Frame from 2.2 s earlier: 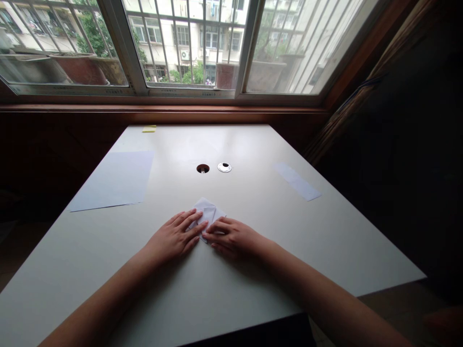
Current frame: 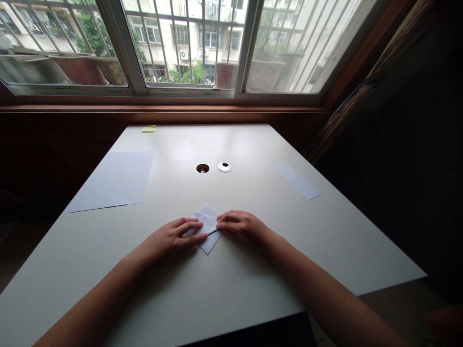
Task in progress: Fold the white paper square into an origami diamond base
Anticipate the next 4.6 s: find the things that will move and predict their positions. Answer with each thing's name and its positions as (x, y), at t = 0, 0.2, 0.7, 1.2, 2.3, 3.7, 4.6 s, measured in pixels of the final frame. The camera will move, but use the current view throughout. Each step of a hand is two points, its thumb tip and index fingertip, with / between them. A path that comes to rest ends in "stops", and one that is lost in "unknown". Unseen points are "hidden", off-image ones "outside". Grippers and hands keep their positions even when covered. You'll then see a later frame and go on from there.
folded white origami paper: (207, 229) (207, 229) (206, 229) (207, 229) (207, 228) (204, 219) (209, 217)
left hand: (194, 246)/(209, 235) (194, 245)/(209, 236) (194, 246)/(209, 234) (193, 247)/(207, 237) (200, 241)/(203, 240) (199, 237)/(210, 228) (199, 237)/(209, 221)
right hand: (223, 230)/(217, 230) (223, 230)/(217, 230) (220, 241)/(209, 237) (227, 234)/(217, 231) (231, 235)/(225, 233) (227, 245)/(213, 238) (221, 250)/(207, 241)

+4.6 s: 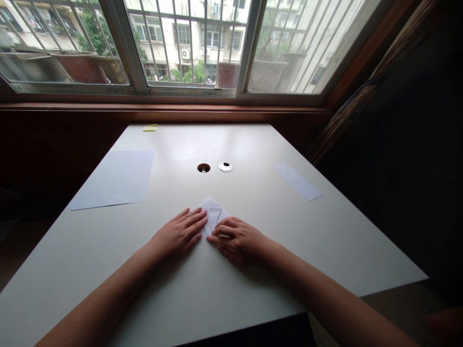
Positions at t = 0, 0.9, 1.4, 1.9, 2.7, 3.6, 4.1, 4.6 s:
folded white origami paper: (211, 217) (211, 219) (211, 220) (211, 220) (209, 222) (216, 221) (217, 221) (221, 216)
left hand: (200, 236)/(210, 220) (200, 237)/(210, 226) (191, 227)/(198, 219) (192, 227)/(203, 212) (196, 232)/(206, 216) (197, 236)/(210, 225) (201, 225)/(206, 212) (214, 210)/(208, 206)
right hand: (222, 249)/(208, 240) (224, 240)/(218, 237) (225, 240)/(218, 239) (225, 240)/(216, 237) (226, 244)/(214, 240) (231, 239)/(222, 235) (227, 235)/(220, 225) (223, 229)/(225, 197)

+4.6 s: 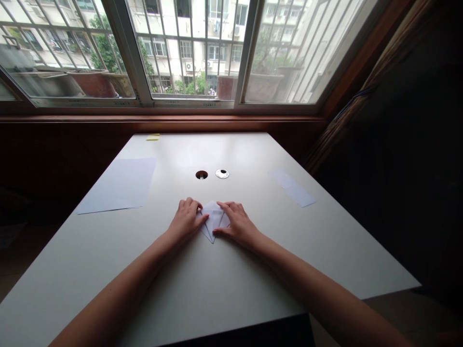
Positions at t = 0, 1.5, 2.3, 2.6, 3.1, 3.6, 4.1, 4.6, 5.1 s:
folded white origami paper: (213, 220) (223, 188) (221, 194) (220, 193) (220, 193) (220, 193) (221, 194) (221, 197) (222, 199)
left hand: (207, 215)/(202, 211) (211, 204)/(204, 194) (207, 199)/(206, 196) (205, 198)/(199, 190) (204, 198)/(203, 194) (205, 199)/(203, 197) (207, 200)/(204, 201) (207, 200)/(202, 194) (204, 201)/(206, 194)
right hand: (214, 231)/(217, 202) (229, 188)/(230, 183) (226, 191)/(229, 181) (227, 190)/(231, 180) (226, 191)/(230, 178) (226, 191)/(229, 179) stops

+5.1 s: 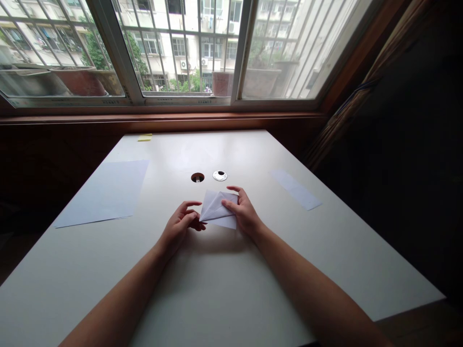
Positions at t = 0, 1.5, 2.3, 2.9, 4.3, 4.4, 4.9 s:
folded white origami paper: (219, 209) (219, 209) (216, 211) (219, 220) (211, 231) (213, 229) (219, 220)
left hand: (197, 213)/(200, 204) (204, 222)/(206, 210) (206, 221)/(204, 206) (208, 224)/(200, 195) (208, 221)/(199, 195) (208, 220)/(198, 195) (205, 217)/(195, 195)
right hand: (224, 201)/(228, 189) (224, 201)/(227, 190) (223, 203)/(225, 190) (221, 206)/(222, 193) (212, 218)/(209, 206) (214, 215)/(212, 204) (223, 206)/(221, 196)

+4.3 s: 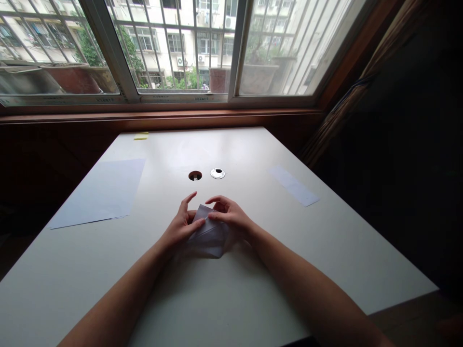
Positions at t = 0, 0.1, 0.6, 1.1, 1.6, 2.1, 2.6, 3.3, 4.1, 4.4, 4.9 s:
folded white origami paper: (208, 229) (210, 227) (216, 217) (210, 225) (209, 226) (219, 219) (218, 217) (213, 230) (212, 225) (211, 223) (209, 221)
left hand: (205, 219)/(196, 193) (205, 218)/(195, 193) (202, 215)/(192, 193) (204, 217)/(202, 220) (203, 216)/(200, 222) (202, 214)/(199, 221) (205, 214)/(203, 218) (205, 218)/(200, 225) (202, 214)/(198, 222) (199, 212)/(196, 219) (197, 209)/(194, 216)
right hand: (209, 216)/(206, 204) (211, 213)/(209, 202) (220, 204)/(218, 194) (213, 211)/(213, 209) (211, 212)/(216, 215) (221, 205)/(225, 207) (222, 203)/(226, 206) (213, 218)/(216, 217) (220, 214)/(223, 214) (224, 211)/(227, 212) (225, 207)/(225, 210)

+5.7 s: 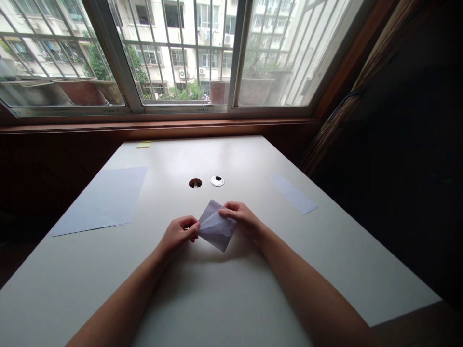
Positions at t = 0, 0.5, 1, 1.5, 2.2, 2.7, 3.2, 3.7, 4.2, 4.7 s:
folded white origami paper: (217, 226) (219, 222) (219, 224) (219, 223) (218, 223) (211, 212) (210, 216) (208, 222) (207, 221) (201, 216)
left hand: (201, 224)/(199, 232) (199, 223)/(197, 231) (201, 226)/(198, 233) (199, 222)/(199, 229) (203, 231)/(208, 226) (197, 220)/(199, 215) (202, 224)/(204, 221) (200, 223)/(204, 220) (196, 219)/(199, 218) (186, 213)/(190, 213)
right hand: (220, 212)/(224, 215) (224, 208)/(228, 212) (223, 210)/(227, 213) (224, 208)/(228, 212) (221, 210)/(224, 215) (220, 211)/(217, 201) (211, 223)/(206, 221) (210, 224)/(206, 223) (216, 219)/(213, 220) (227, 210)/(222, 210)

